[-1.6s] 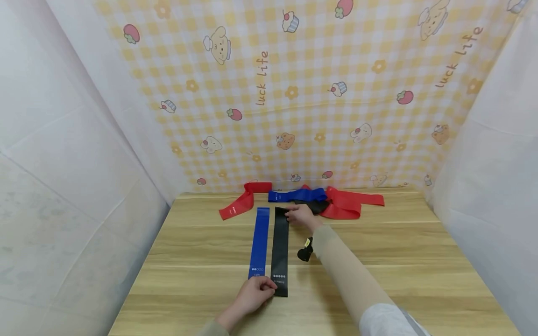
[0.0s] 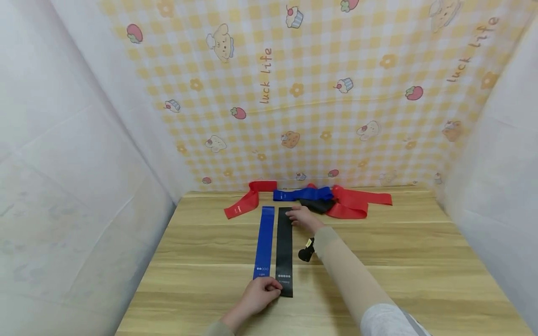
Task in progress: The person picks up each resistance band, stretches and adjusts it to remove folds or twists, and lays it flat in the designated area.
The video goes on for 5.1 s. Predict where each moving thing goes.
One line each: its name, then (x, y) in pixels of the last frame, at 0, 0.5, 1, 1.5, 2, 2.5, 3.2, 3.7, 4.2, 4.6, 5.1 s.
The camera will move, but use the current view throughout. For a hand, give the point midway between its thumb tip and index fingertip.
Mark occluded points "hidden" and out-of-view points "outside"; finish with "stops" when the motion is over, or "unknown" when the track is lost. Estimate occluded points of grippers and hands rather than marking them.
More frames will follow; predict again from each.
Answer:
black resistance band: (318, 206) (318, 206) (322, 212) (319, 211) (312, 212) (305, 219) (314, 220) (319, 216) (310, 206) (311, 193) (318, 201)
left hand: (278, 295) (279, 295) (283, 285) (287, 250) (284, 231) (280, 224) (286, 221) (297, 215) (293, 218) (289, 214) (290, 222)
right hand: (286, 212) (308, 207) (319, 210) (316, 202) (299, 218) (300, 230) (302, 228) (308, 211) (304, 197) (311, 181) (323, 182)

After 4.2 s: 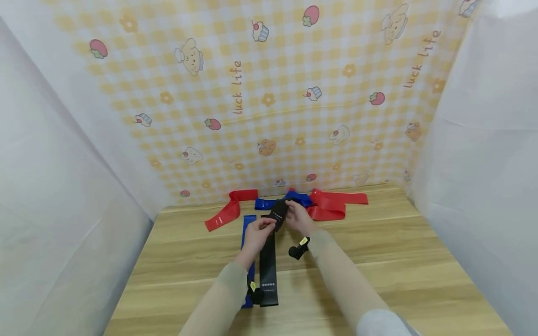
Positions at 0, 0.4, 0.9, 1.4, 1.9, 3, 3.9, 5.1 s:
black resistance band: (279, 212) (281, 199) (286, 204) (292, 218) (293, 237) (297, 262) (296, 265) (290, 257)
left hand: (272, 224) (269, 220) (270, 228) (271, 244) (273, 259) (272, 297) (272, 304) (272, 303)
right hand: (283, 202) (289, 186) (300, 186) (309, 197) (314, 212) (313, 233) (315, 231) (304, 214)

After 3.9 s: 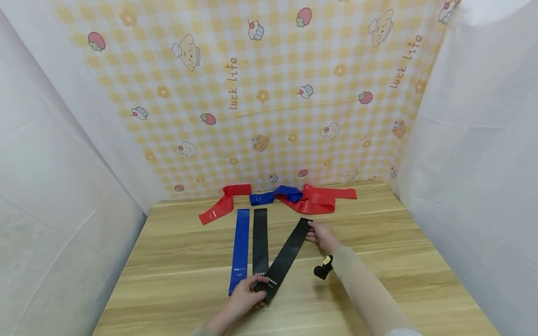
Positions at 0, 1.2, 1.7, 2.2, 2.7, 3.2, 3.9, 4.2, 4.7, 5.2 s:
black resistance band: (288, 256) (283, 247) (283, 246) (283, 243) (283, 242) (282, 243) (281, 245) stops
left hand: (265, 292) (264, 290) (271, 289) (277, 286) (280, 284) stops
right hand: (307, 224) (296, 208) (292, 205) (290, 202) (285, 201) (282, 202) (281, 205) (280, 205) (278, 208) (279, 210)

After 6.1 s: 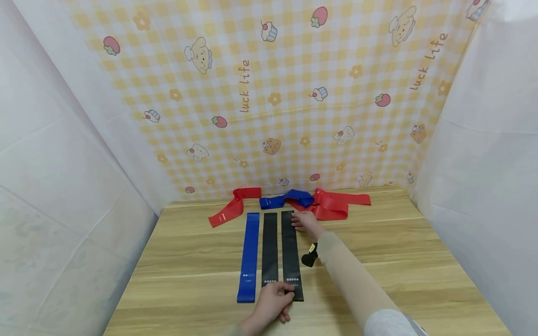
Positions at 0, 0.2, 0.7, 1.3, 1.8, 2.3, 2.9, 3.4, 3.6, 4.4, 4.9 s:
red resistance band: (330, 212) (330, 212) (330, 212) (330, 212) (330, 212) (330, 212) (324, 212) (321, 212) (319, 211) (310, 204) (305, 204)
left hand: (293, 297) (292, 295) (279, 282) (275, 268) (274, 263) (275, 262) (287, 251) (294, 245) (294, 244) (299, 225) (305, 216)
right hand: (291, 215) (294, 211) (301, 204) (302, 199) (306, 199) (312, 207) (321, 217) (320, 214) (320, 213) (311, 204) (306, 208)

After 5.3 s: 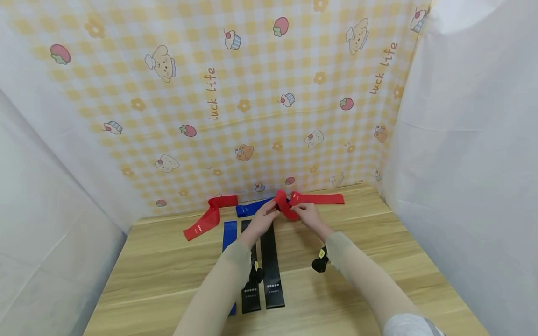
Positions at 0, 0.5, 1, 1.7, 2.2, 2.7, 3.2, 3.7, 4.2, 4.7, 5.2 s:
red resistance band: (285, 205) (281, 202) (278, 191) (287, 207) (290, 232) (290, 258) (288, 266) stops
left hand: (275, 206) (271, 206) (265, 208) (264, 230) (263, 256) (262, 288) (262, 303) (264, 304) (265, 300) (265, 295) (268, 290)
right hand: (288, 210) (278, 203) (282, 178) (296, 192) (300, 217) (302, 241) (300, 248) (299, 244) (306, 237) stops

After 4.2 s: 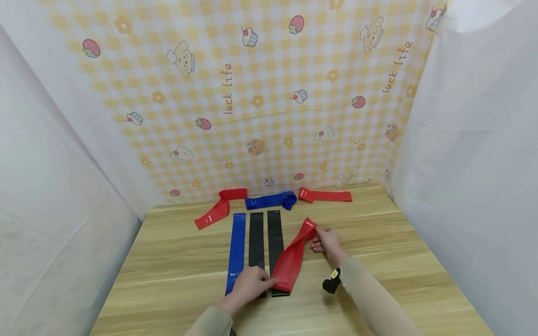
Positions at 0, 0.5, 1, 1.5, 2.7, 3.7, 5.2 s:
red resistance band: (293, 256) (293, 255) (291, 256) (294, 257) (304, 254) (296, 248) (280, 257)
left hand: (272, 289) (272, 284) (275, 280) (276, 283) (273, 286) (253, 262) (235, 249)
right hand: (313, 232) (313, 230) (311, 233) (320, 229) (330, 232) (333, 233) (317, 245)

